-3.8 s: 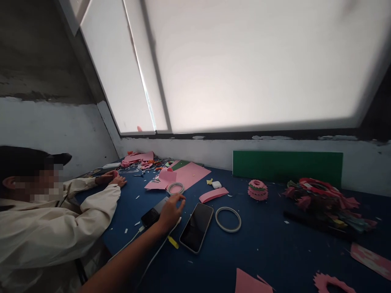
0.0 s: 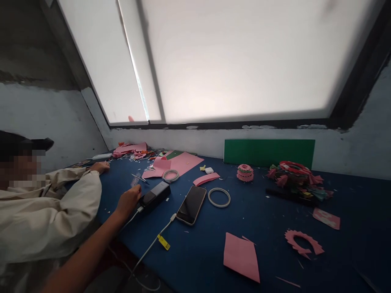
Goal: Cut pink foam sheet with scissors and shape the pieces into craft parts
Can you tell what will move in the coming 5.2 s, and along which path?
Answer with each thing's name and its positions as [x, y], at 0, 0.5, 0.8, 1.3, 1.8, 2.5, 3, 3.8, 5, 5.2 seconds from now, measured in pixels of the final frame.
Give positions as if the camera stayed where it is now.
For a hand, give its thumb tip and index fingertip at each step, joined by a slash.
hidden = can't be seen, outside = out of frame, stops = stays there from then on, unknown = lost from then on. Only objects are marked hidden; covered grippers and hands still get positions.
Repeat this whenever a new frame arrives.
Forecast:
clear plastic ruler: [136, 181] [149, 166] [163, 152] [260, 225] [261, 231] [286, 242] [282, 269] [282, 261] [285, 265] [285, 265]
square pink foam sheet: [241, 256] [241, 256] [241, 256] [241, 256] [241, 248] [269, 265] [268, 274] stops

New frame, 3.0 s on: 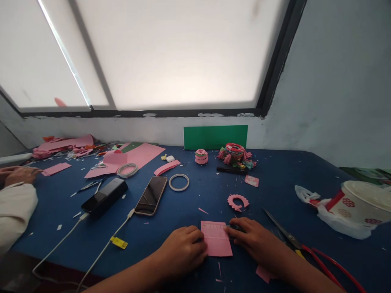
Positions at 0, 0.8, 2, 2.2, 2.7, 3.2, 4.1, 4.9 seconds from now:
left hand: [206, 251]/[205, 249] [216, 241]/[219, 236] [213, 245]/[220, 236] [213, 244]/[220, 235] [217, 243]/[220, 235] [213, 244]/[221, 235] [224, 256]/[225, 236] [224, 253]/[226, 235]
right hand: [238, 238]/[223, 229] [237, 235]/[221, 224] [237, 235]/[226, 228] [237, 235]/[227, 228] [239, 235]/[227, 229] [238, 234]/[227, 229] [243, 238]/[228, 230] [250, 241]/[234, 234]

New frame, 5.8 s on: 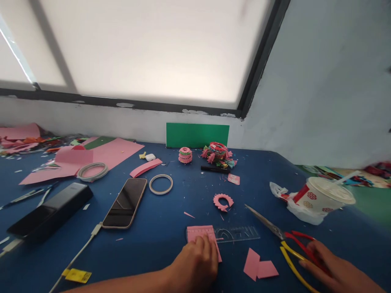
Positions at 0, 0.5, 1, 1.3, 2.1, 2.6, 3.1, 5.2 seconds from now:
large scissors with red and yellow handles: [276, 222] [278, 216] [227, 210] [213, 212] [212, 217] [216, 220] [218, 218] [247, 219]

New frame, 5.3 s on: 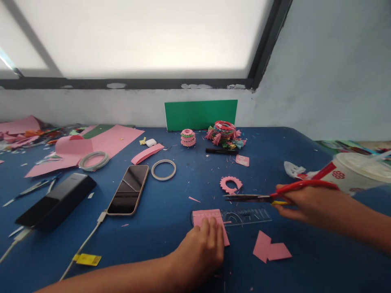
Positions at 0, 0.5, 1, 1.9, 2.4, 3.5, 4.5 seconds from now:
clear plastic ruler: [231, 218] [239, 237] [242, 237] stops
square pink foam sheet: [211, 227] [211, 227] [209, 229] [223, 204] [211, 203] [203, 206] [205, 208]
large scissors with red and yellow handles: [263, 198] [283, 205] [273, 200] [271, 165] [248, 184] [252, 198] [250, 204]
left hand: [216, 240]/[221, 225] [215, 236]/[215, 236] [201, 223]/[199, 216] [236, 202]/[234, 196] [219, 196]/[221, 204] [207, 196]/[205, 207] [212, 202]/[207, 213]
right hand: [275, 199]/[283, 203] [297, 223]/[309, 224] [290, 212]/[292, 206] [243, 192]/[249, 188] [245, 202]/[255, 198] [266, 217]/[263, 217] [267, 223]/[267, 223]

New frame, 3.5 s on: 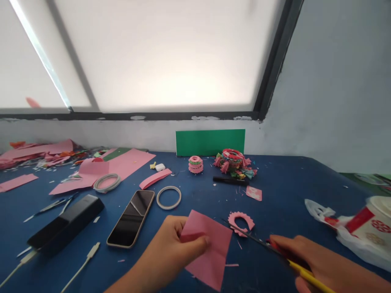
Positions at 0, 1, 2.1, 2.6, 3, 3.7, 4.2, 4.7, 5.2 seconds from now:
square pink foam sheet: [207, 248] [210, 251] [211, 253] [211, 253] [212, 254] [210, 255] [209, 254] [213, 260] [217, 267]
large scissors with red and yellow handles: [268, 245] [266, 252] [266, 254] [266, 252] [265, 252] [263, 253] [260, 252] [256, 253] [250, 256]
left hand: [211, 237]/[208, 250] [216, 245]/[211, 259] [218, 245]/[212, 258] [218, 247]/[212, 258] [217, 245]/[209, 260] [214, 243]/[211, 255] [214, 243]/[211, 256] [216, 252]/[206, 263] [219, 259]/[215, 265]
right hand: [288, 276]/[284, 275] [289, 285]/[290, 286] [277, 280]/[289, 290] [276, 274]/[295, 289] [278, 278]/[297, 289] [283, 280]/[288, 285] [283, 281]/[282, 283] [277, 288]/[274, 287] [257, 286]/[266, 292]

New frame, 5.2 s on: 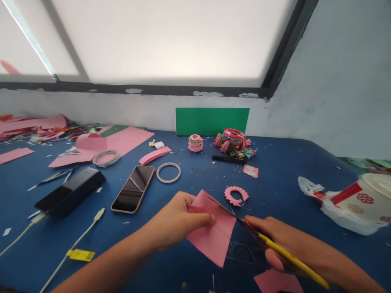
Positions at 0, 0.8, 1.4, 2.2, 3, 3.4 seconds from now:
large scissors with red and yellow handles: [241, 221] [239, 221] [238, 221] [237, 222] [242, 229] [245, 201]
left hand: [214, 221]/[210, 226] [214, 219]/[210, 224] [213, 219]/[207, 224] [205, 195]/[206, 213] [209, 201]/[208, 224] [214, 197]/[220, 218]
right hand: [245, 242]/[252, 247] [243, 245]/[251, 250] [243, 236]/[253, 252] [240, 242]/[247, 259] [240, 227]/[259, 258] [242, 225]/[254, 226]

